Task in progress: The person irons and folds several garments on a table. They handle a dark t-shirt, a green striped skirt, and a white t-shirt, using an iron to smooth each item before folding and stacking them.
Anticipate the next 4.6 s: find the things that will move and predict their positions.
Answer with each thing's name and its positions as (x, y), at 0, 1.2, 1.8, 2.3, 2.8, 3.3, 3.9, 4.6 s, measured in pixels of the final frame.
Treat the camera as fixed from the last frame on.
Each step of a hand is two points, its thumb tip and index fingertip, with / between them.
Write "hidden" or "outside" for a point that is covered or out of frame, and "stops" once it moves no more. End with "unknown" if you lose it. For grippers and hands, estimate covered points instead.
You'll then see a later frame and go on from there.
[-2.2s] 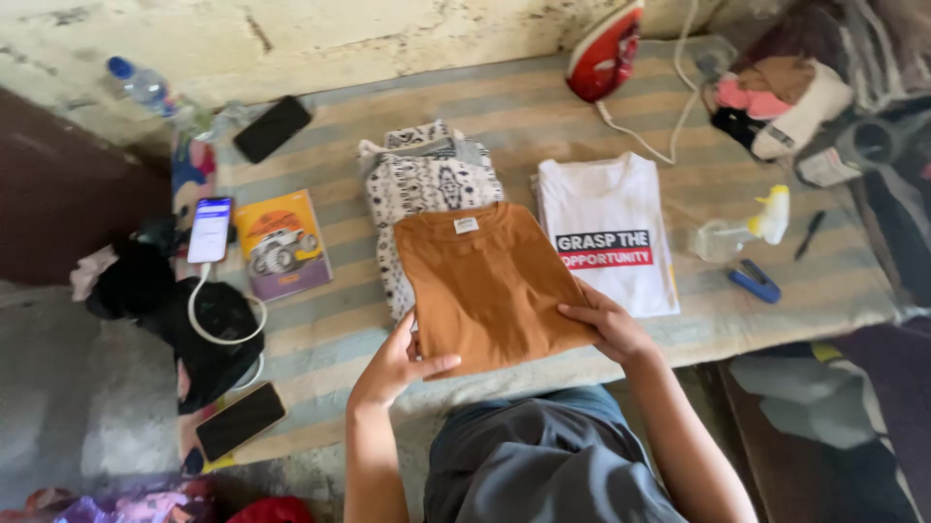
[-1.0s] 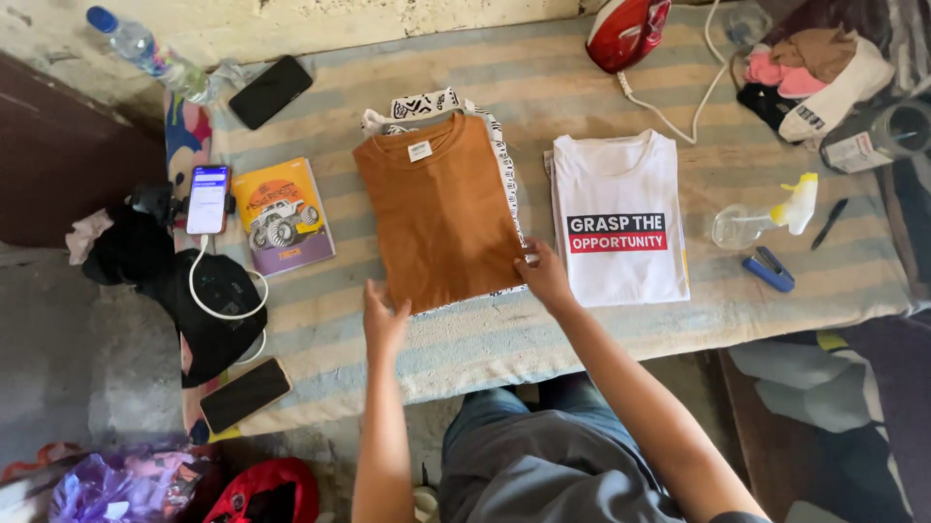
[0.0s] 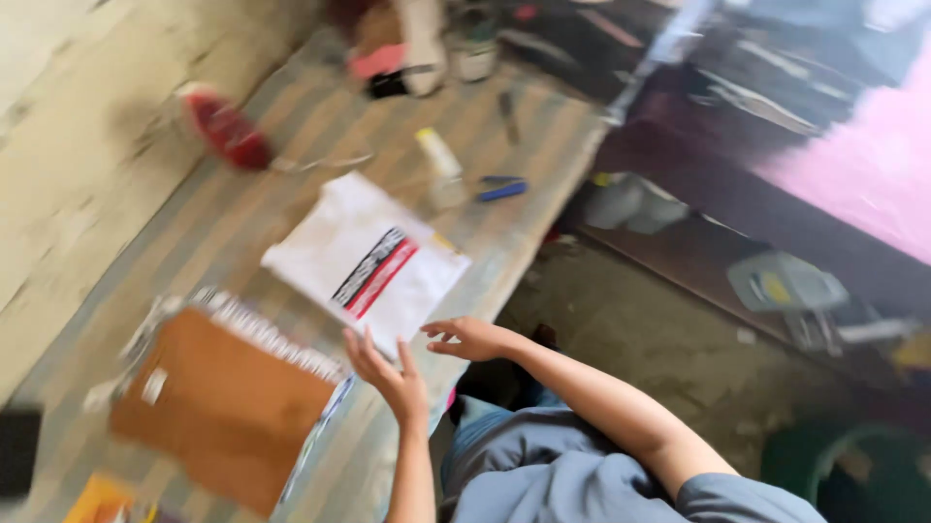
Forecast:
left hand: (400, 341)/(366, 329) (892, 387)/(874, 399) outside outside outside outside outside outside
right hand: (431, 349)/(422, 327) outside outside outside outside outside outside outside

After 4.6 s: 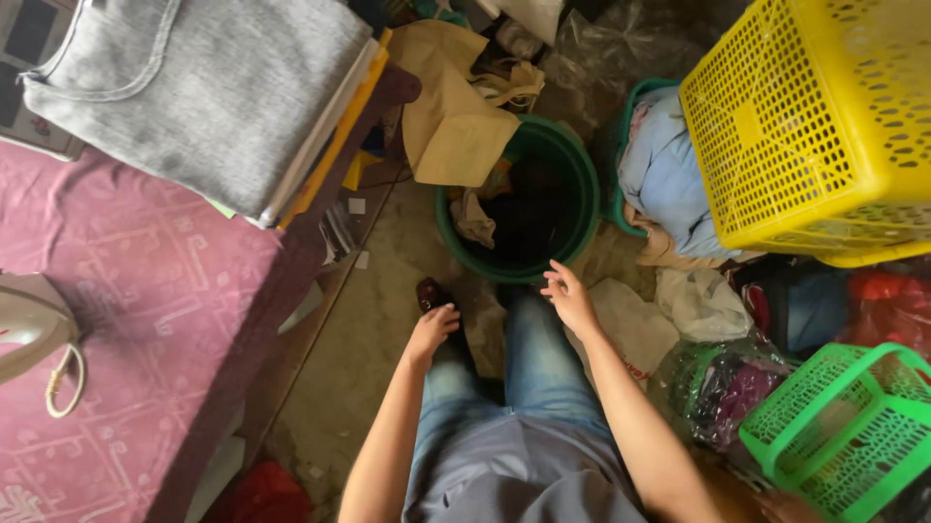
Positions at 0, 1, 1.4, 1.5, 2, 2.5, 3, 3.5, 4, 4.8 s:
dark gray shirt: (521, 221) (522, 210) (538, 202) (545, 221) (558, 366) outside (103, 468) (103, 468) (103, 468) (126, 473)
white electric iron: (26, 327) (26, 327) (26, 327) (26, 327) (26, 327) (26, 327) (26, 327) (10, 283) outside outside
left hand: (449, 305)/(454, 303) (523, 247)/(526, 240) (520, 269)/(518, 263) (515, 272)/(517, 265) (473, 414)/(483, 339) outside outside/(216, 508) (181, 416)/(145, 439) (183, 416)/(150, 453) (177, 431)/(149, 441)
right hand: (552, 279)/(552, 261) (541, 209)/(552, 201) (556, 216)/(550, 199) (568, 236)/(559, 207) (691, 348)/(627, 383) (339, 488)/outside (213, 368)/(166, 385) (68, 314)/(72, 284) (52, 167)/(27, 139) (121, 380)/(114, 350)

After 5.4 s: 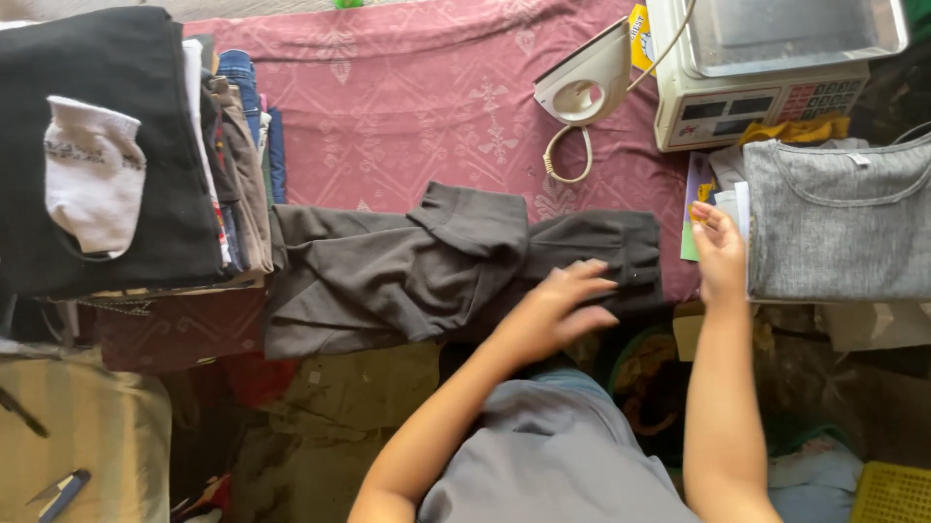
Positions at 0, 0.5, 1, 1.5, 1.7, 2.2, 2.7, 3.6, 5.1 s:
dark gray shirt: (458, 272) (475, 280) (468, 286) (486, 265) (480, 250) (474, 255) (483, 258) (573, 266) (467, 258)
white electric iron: (585, 80) (585, 80) (585, 80) (585, 80) (585, 80) (585, 80) (585, 80) (585, 80) (579, 102)
left hand: (607, 322)/(611, 285) (366, 275)/(341, 249) (394, 227)/(390, 205) (379, 218)/(367, 206) (382, 206)/(352, 172) (426, 322)/(436, 292) (440, 307)/(426, 270) (644, 299)/(643, 250) (425, 248)/(401, 217)
right hand: (692, 222)/(695, 201) (515, 245)/(511, 222) (627, 249)/(657, 218) (637, 215)/(659, 196) (624, 189)/(653, 160) (673, 213)/(669, 216) (627, 217)/(674, 207) (741, 220)/(752, 193) (568, 138)/(616, 116)

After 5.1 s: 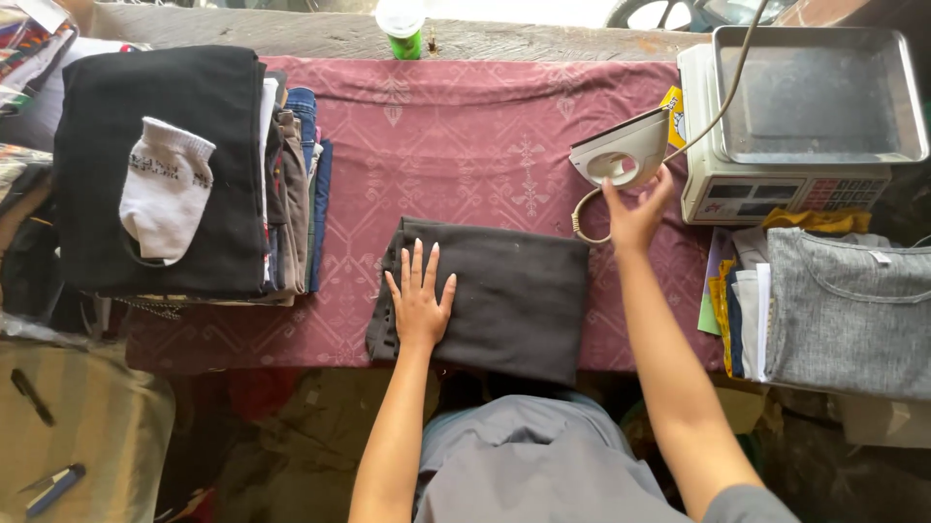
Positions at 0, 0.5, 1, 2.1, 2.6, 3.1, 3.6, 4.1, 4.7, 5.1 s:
white electric iron: (623, 151) (600, 206) (565, 258) (498, 309) (573, 375) (597, 316) (482, 303) (455, 354) (480, 282) (618, 296)
left hand: (453, 279)/(434, 245) (439, 275)/(419, 246) (438, 271)/(415, 253) (364, 308)/(366, 295) (429, 314)/(412, 299) (415, 323)/(406, 313) (379, 340)/(374, 322) (340, 340)/(338, 321) (421, 350)/(420, 328) (431, 345)/(430, 329)
right hand: (607, 184)/(658, 169) (592, 227)/(621, 197) (529, 259)/(563, 241) (464, 320)/(496, 298) (538, 384)/(571, 369) (557, 306)/(596, 298) (438, 296)/(469, 279) (423, 364)/(452, 341) (442, 263)/(477, 245) (600, 263)/(630, 269)

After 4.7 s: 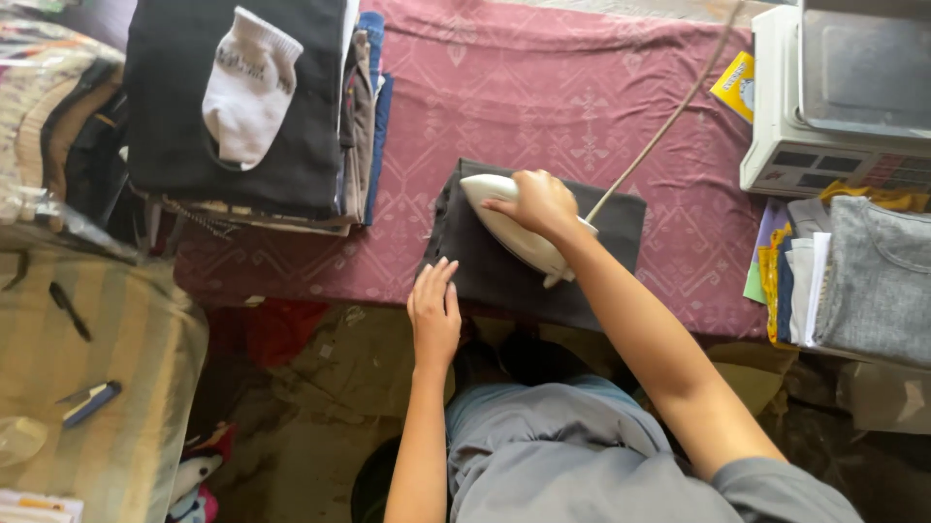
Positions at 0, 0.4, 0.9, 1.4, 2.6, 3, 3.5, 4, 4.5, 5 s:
dark gray shirt: (532, 247) (532, 247) (532, 247) (527, 256) (530, 220) (527, 212) stops
white electric iron: (524, 221) (660, 249) (687, 216) (693, 220) (693, 220) (668, 209) (540, 243) (534, 294) (555, 238) (513, 190)
left hand: (452, 287)/(453, 266) (460, 285)/(460, 270) (473, 288)/(464, 264) (479, 290)/(479, 268) (487, 261)/(448, 240) (492, 290)/(466, 265) (460, 309)/(456, 300) (419, 291)/(419, 279) (486, 297)/(465, 284) (481, 269)/(457, 246)
right hand: (481, 202)/(517, 189) (641, 219)/(669, 229) (662, 186)/(696, 192) (591, 260)/(640, 240) (682, 243)/(718, 211) (672, 191)/(696, 176) (533, 249)/(517, 212) (531, 305)/(511, 269) (563, 243)/(560, 199) (504, 184)/(499, 144)

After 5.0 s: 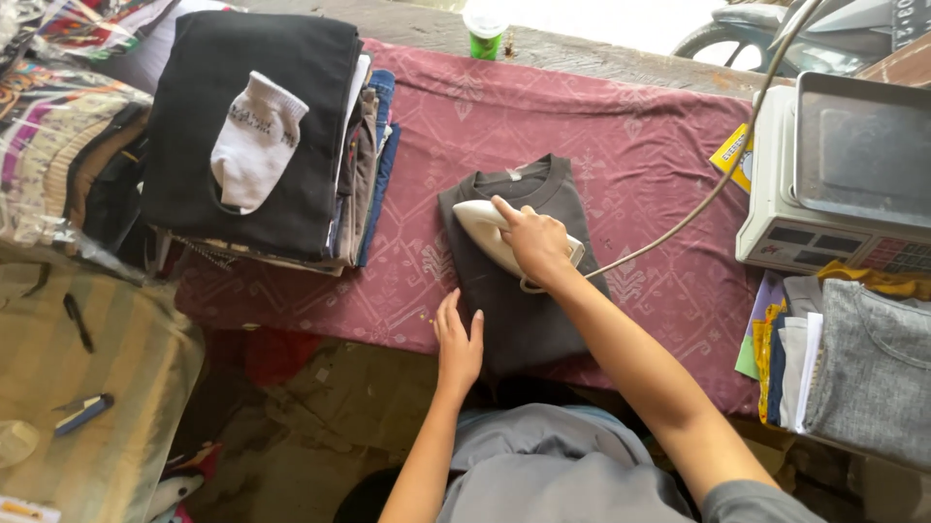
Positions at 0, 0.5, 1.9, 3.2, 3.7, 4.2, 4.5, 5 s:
white electric iron: (512, 237) (586, 212) (674, 222) (698, 244) stops
left hand: (479, 312)/(456, 289) (474, 264)/(464, 244) (562, 295)/(562, 261) (478, 311)/(455, 290) (498, 322)/(467, 309) (473, 323)/(450, 307) (473, 297)/(444, 289) (473, 276)/(463, 265)
right hand: (504, 231)/(499, 194) (587, 199)/(599, 167) (675, 227)/(691, 221) (687, 255)/(714, 256) (642, 296)/(662, 290) (570, 317)/(592, 313) (561, 293)/(583, 281) (557, 285)/(570, 264)

